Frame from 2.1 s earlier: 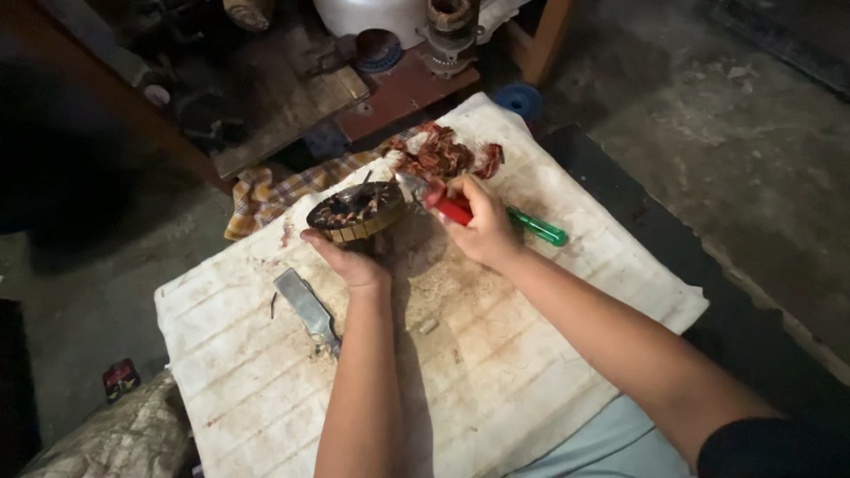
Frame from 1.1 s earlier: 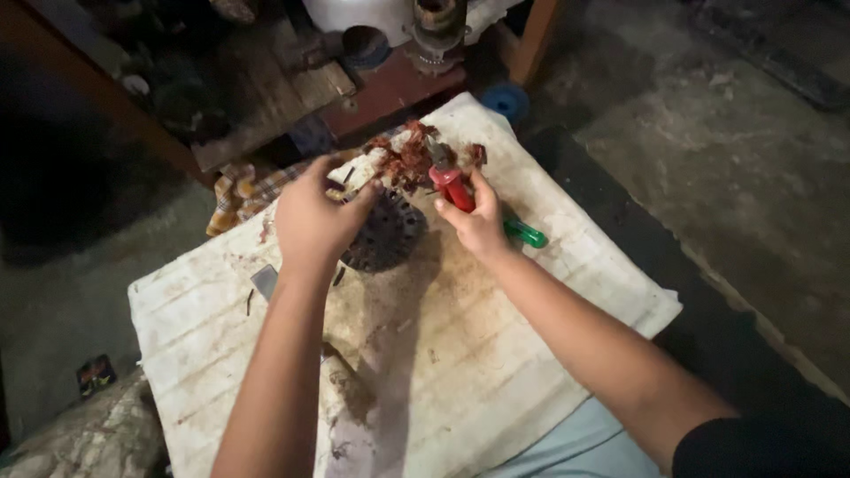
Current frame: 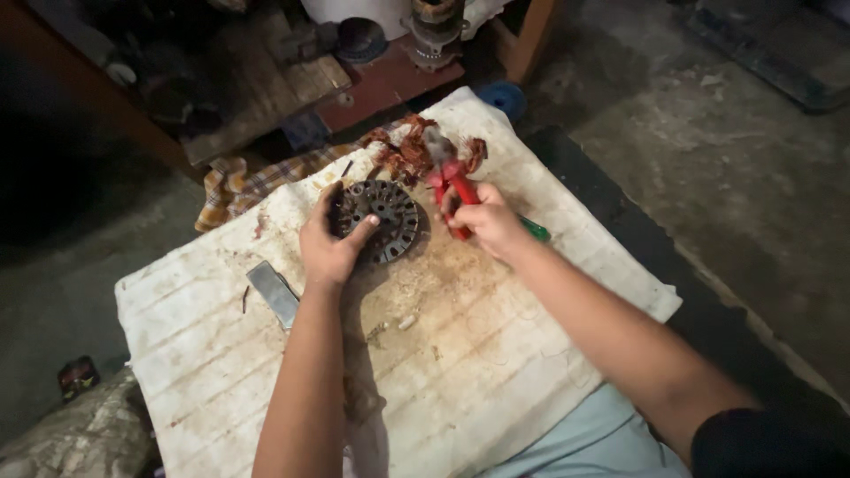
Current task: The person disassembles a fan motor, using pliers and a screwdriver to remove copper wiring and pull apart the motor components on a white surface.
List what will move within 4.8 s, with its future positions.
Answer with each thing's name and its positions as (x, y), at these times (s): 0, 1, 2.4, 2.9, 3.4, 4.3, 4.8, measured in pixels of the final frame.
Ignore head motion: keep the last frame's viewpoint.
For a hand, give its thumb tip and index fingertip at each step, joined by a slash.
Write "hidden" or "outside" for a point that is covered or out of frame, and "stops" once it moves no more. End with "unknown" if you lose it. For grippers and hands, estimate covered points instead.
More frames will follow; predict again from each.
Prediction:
red-handled cutting pliers: (453, 183) (463, 218) (459, 223) (466, 223) (465, 223) (449, 210) (454, 208)
right hand: (454, 220)/(446, 207) (471, 232)/(463, 226) (465, 243)/(447, 241) (470, 241)/(467, 235) (475, 233)/(455, 227) (460, 231)/(444, 203) (463, 232)/(473, 212)

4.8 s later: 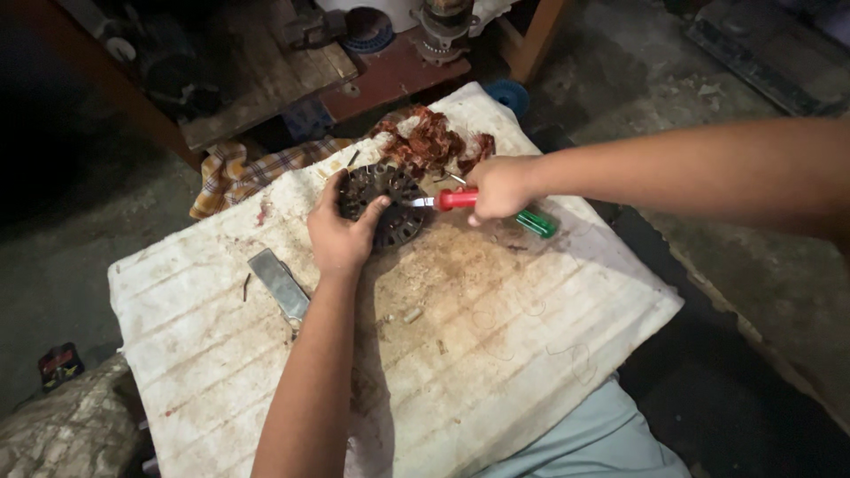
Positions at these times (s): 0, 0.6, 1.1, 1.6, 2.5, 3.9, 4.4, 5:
red-handled cutting pliers: (464, 199) (466, 202) (459, 195) (460, 198) (457, 295) (457, 295) (457, 295) (456, 250)
green-handled screwdriver: (515, 214) (515, 214) (515, 214) (515, 214) (497, 203) (458, 229) (489, 202) (474, 198)
right hand: (474, 223)/(484, 203) (488, 219)/(471, 212) (473, 200)/(460, 194) (460, 207)/(465, 205) (512, 213)/(516, 197) (463, 221)/(458, 237) (493, 225)/(491, 185) (464, 269)/(471, 265)

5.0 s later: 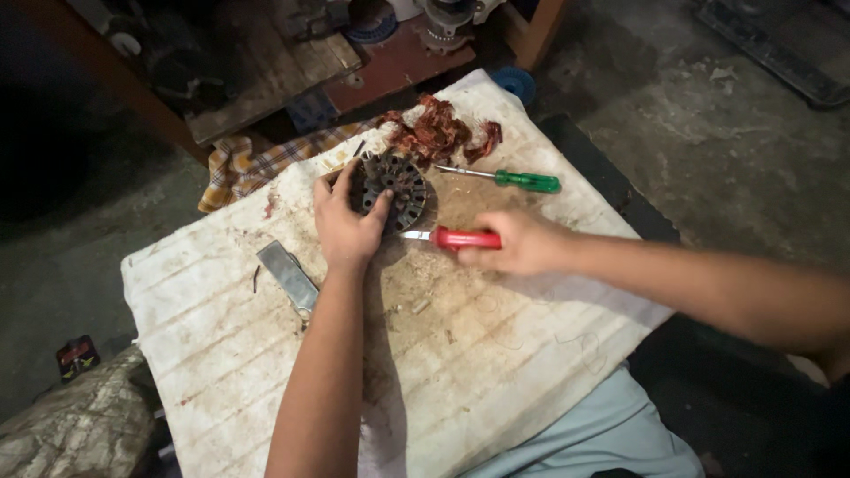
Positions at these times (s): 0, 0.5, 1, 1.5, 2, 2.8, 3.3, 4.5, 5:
red-handled cutting pliers: (465, 240) (470, 208) (455, 204) (470, 210) (470, 205) (474, 192) (478, 215) (473, 196) (470, 209)
right hand: (472, 259)/(480, 255) (506, 240)/(491, 237) (471, 218)/(476, 223) (491, 247)/(506, 233) (464, 226)/(489, 228) (504, 210)/(497, 195) (479, 239)/(492, 235) (498, 215)/(489, 198) (486, 235)/(454, 225)

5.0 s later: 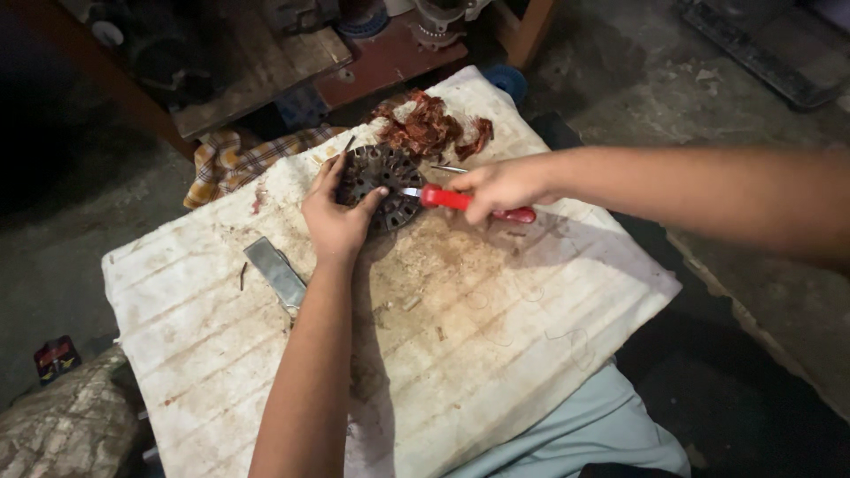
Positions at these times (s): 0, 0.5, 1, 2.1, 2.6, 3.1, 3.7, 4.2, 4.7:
red-handled cutting pliers: (461, 202) (459, 188) (461, 184) (463, 196) (464, 190) (463, 188) (461, 193) (465, 170) (474, 190)
right hand: (478, 227)/(446, 218) (481, 208)/(484, 191) (491, 200)/(479, 181) (480, 224)/(482, 214) (488, 205)/(470, 187) (475, 212)/(475, 210) (479, 218)/(483, 215) (494, 186)/(469, 160) (482, 208)/(473, 175)

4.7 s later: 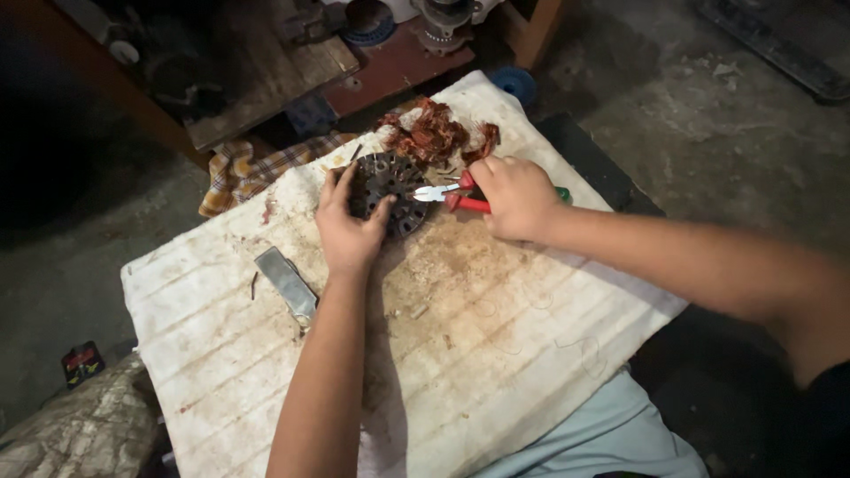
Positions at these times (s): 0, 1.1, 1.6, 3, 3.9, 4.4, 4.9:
right hand: (487, 214)/(477, 180) (491, 209)/(482, 177) (489, 211)/(482, 179) (490, 206)/(482, 179) (495, 208)/(477, 201) (492, 222)/(476, 227) (476, 229)/(479, 221)

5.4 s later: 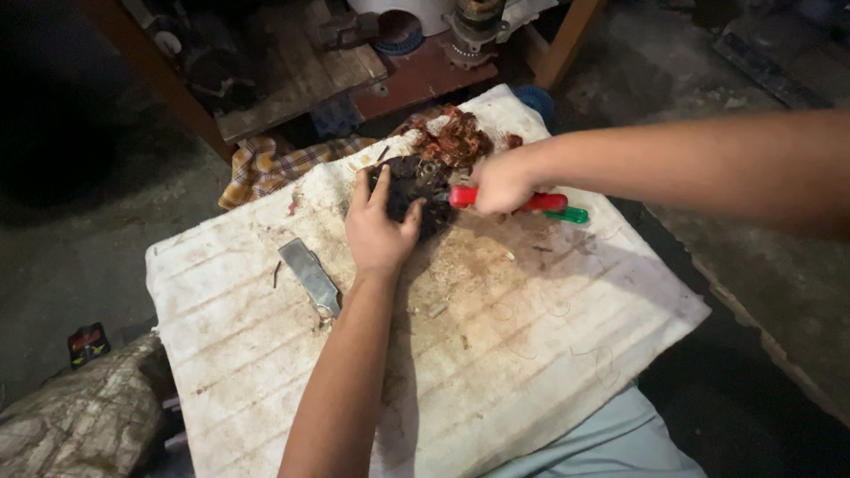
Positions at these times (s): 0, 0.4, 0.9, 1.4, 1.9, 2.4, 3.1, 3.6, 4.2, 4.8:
red-handled cutting pliers: (494, 200) (496, 207) (493, 194) (482, 242) (497, 238) (499, 223) (493, 218) (492, 204) (499, 207) (500, 219)
right hand: (499, 210)/(495, 214) (511, 239)/(478, 188) (525, 202)/(499, 189) (515, 239)/(486, 243) (515, 254)/(482, 252) (510, 230)/(480, 239) (500, 228)/(475, 233) (486, 228)/(477, 217) (526, 219)/(501, 182) (527, 244)/(495, 244)

